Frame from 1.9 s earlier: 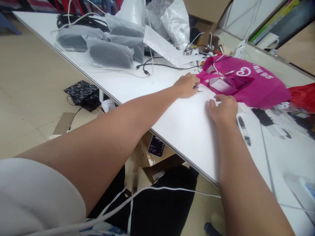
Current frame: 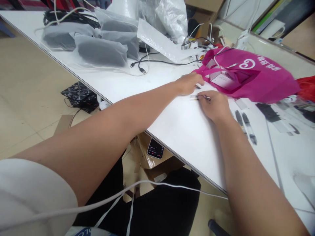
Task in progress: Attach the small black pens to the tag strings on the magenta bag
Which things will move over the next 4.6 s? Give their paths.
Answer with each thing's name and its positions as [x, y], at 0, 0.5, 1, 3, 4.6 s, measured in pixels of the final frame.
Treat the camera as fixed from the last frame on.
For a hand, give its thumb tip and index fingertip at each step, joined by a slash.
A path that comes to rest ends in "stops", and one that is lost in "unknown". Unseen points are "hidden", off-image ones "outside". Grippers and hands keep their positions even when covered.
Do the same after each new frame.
pen barrel with dark end: [204, 97] [205, 97] [203, 97] [223, 87] [218, 86]
right hand: [200, 98]/[194, 98] [202, 99]/[195, 99] [205, 98]/[194, 95] [218, 84]/[214, 83] unknown

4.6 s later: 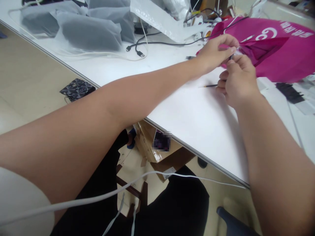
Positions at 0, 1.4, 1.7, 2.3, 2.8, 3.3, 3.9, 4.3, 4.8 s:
pen barrel with dark end: [230, 64] [229, 76] [230, 76] [238, 84] [238, 85] [237, 85] hidden hidden hidden
thin black pen refill: [211, 86] [211, 86] [211, 86] hidden hidden [229, 67] [228, 60] [227, 53] [225, 43]
left hand: [234, 47]/[236, 47] [240, 50]/[239, 54] [245, 46]/[245, 53] [214, 87]/[216, 87] [211, 82]/[212, 86] [218, 70]/[223, 77] unknown

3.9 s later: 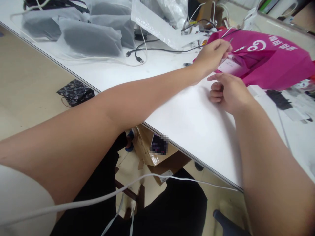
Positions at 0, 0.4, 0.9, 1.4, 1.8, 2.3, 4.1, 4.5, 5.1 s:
thin black pen refill: [222, 69] [222, 63] [221, 56] [223, 54] [220, 49] [223, 57] [247, 57] [244, 57] [225, 64]
grey pen grip tip: [188, 64] [188, 64] [188, 64] [188, 64] [188, 64] [188, 64] [188, 64] [194, 66] [209, 41]
right hand: [206, 71]/[215, 78] [200, 69]/[214, 77] [208, 64]/[215, 77] [208, 62]/[212, 75] [208, 64]/[215, 76] [214, 62]/[216, 76] [231, 57]/[233, 74] [235, 72]/[231, 73] [218, 75]/[219, 79]

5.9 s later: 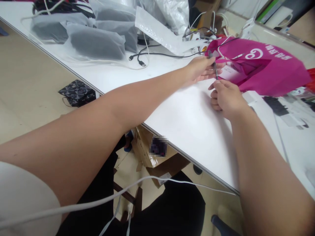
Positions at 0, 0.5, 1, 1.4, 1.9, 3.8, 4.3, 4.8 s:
grey pen grip tip: [214, 60] [214, 56] [222, 64] [225, 67] [224, 69] [226, 70] [225, 70] [231, 67]
left hand: [215, 59]/[214, 61] [220, 58]/[214, 61] [232, 58]/[222, 65] [235, 66]/[224, 71] [234, 61]/[227, 61] [248, 59]/[231, 64] [243, 57]/[231, 65] [255, 43]/[229, 68]
right hand: [210, 85]/[214, 88] [208, 79]/[214, 87] [215, 80]/[220, 86] [218, 78]/[220, 84] [212, 68]/[218, 83] [220, 68]/[223, 77] [219, 67]/[222, 81] [227, 59]/[225, 79]

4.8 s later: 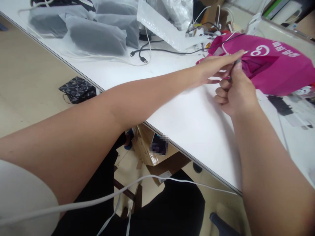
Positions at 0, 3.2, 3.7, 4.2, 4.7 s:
black and grey pen: hidden [254, 122] [266, 101] [249, 94] [221, 94]
pen barrel with dark end: [231, 77] [247, 116] [247, 116] hidden hidden
left hand: [264, 38]/[235, 64] [193, 81]/[195, 83] [195, 83]/[198, 84] [209, 82]/[213, 81] [245, 63]/[233, 77]
right hand: [232, 55]/[229, 76] [258, 119]/[256, 122] [258, 101]/[268, 102] [243, 90]/[249, 92] [214, 84]/[216, 90]

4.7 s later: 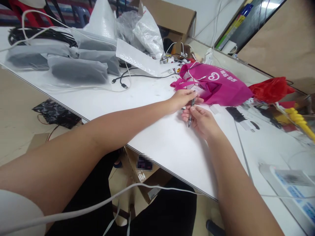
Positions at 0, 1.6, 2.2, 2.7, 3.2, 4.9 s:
black and grey pen: [191, 111] [195, 99] hidden hidden hidden [192, 115]
thin black pen refill: [183, 110] [183, 110] [183, 110] [186, 114] [185, 111] [186, 92]
left hand: [203, 89]/[198, 98] [201, 86]/[196, 91] [182, 74]/[178, 81] [179, 113]/[179, 110] [179, 112]/[179, 109] [190, 78]/[185, 81]
right hand: [184, 105]/[187, 109] [187, 99]/[190, 103] [189, 100]/[189, 103] unknown

